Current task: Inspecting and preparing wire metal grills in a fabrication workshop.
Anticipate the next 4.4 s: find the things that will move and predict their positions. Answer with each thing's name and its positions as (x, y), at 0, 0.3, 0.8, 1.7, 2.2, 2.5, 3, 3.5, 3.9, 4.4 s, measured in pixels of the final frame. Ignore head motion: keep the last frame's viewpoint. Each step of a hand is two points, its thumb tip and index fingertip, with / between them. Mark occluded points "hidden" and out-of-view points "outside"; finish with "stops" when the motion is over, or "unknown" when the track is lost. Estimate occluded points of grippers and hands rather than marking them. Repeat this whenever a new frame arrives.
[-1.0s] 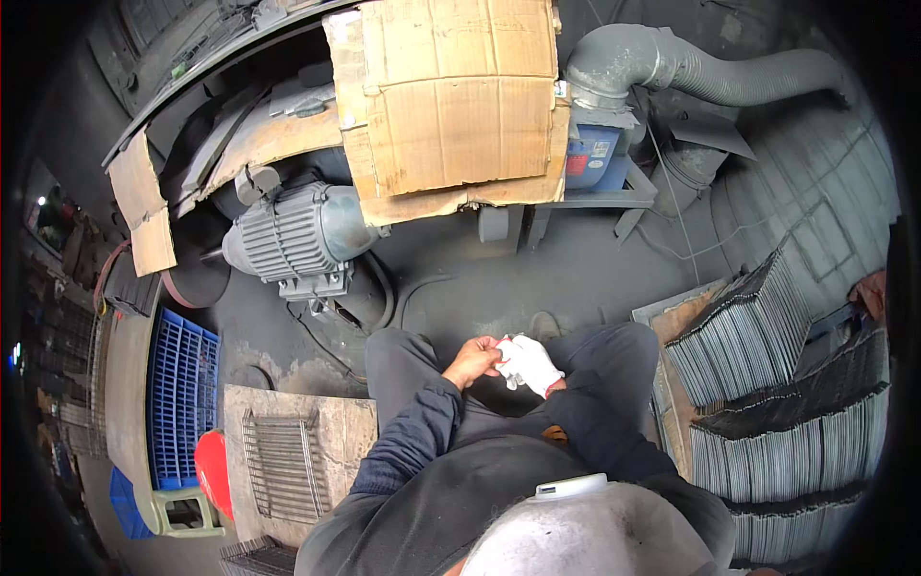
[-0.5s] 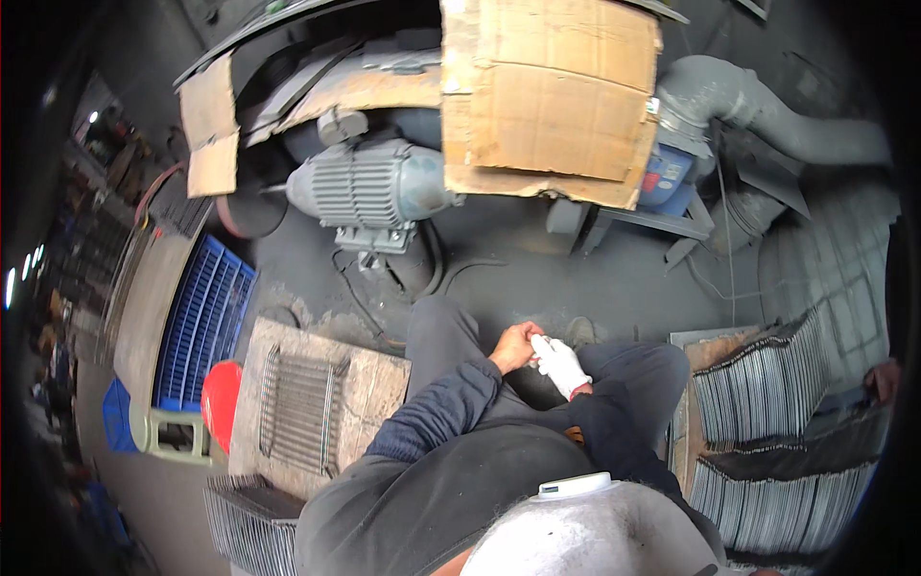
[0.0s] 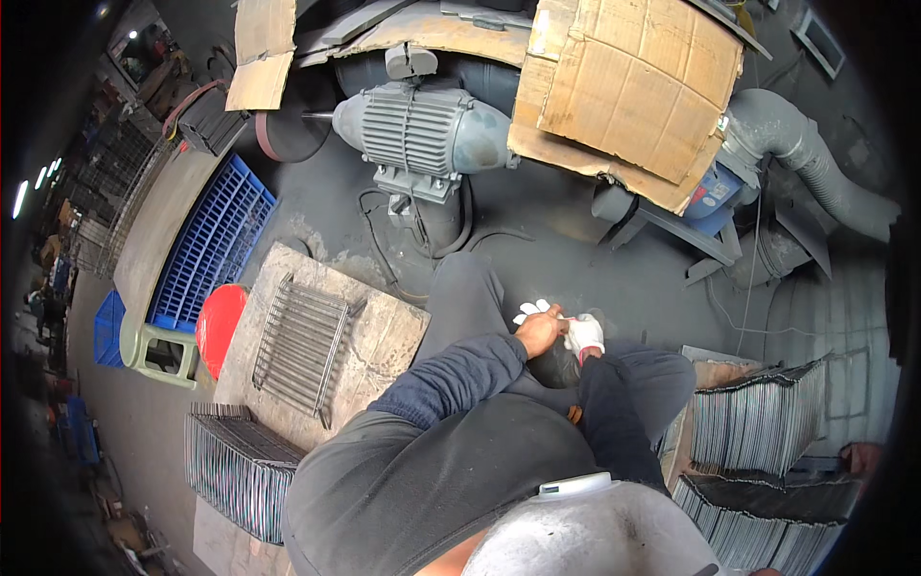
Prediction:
white work glove: (535, 311) (529, 293) (539, 292) (568, 288) (559, 284) (555, 281) (537, 297) (546, 293) (544, 297) (530, 283)
left hand: (555, 325)/(561, 325) (517, 311)/(510, 313) (533, 284)/(542, 284) (577, 271)/(589, 283) (564, 265)/(567, 270) (581, 277)/(566, 253) (552, 312)/(541, 304) (541, 327)/(558, 298) (558, 297)/(555, 282) (515, 242)/(537, 260)
right hand: (569, 317)/(571, 323) (531, 304)/(531, 294) (550, 316)/(555, 315) (556, 323)/(558, 318) (556, 327)/(558, 320) (546, 328)/(547, 320) (562, 321)/(563, 306) (558, 325)/(547, 314) (549, 320)/(550, 304) (539, 320)/(546, 307)

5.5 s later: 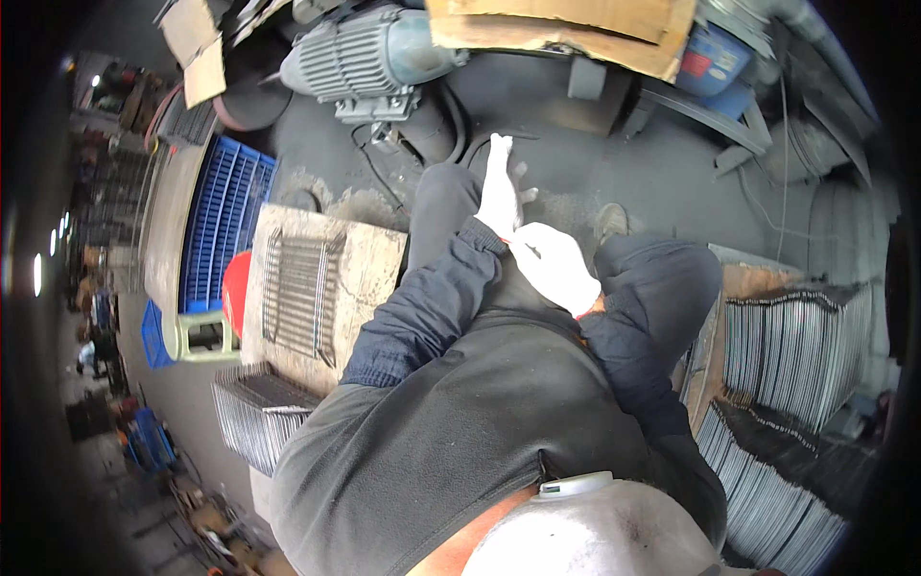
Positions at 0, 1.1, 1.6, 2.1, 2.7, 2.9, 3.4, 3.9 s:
white work glove: (499, 194) (545, 233) (515, 255) (496, 237) (516, 228) (525, 236) (521, 242) (490, 244)
left hand: (496, 141)/(504, 139) (575, 197)/(573, 170) (561, 247)/(565, 227) (536, 234)/(549, 229) (542, 239)/(553, 225) (558, 248)/(555, 242) (552, 244)/(554, 237) (534, 231)/(532, 214)
right hand: (522, 246)/(518, 236) (587, 176)/(572, 156) (523, 207)/(534, 196) (519, 201)/(531, 194) (520, 167)/(534, 164) (528, 159)/(543, 159) (514, 120)/(529, 121) (527, 211)/(539, 204)

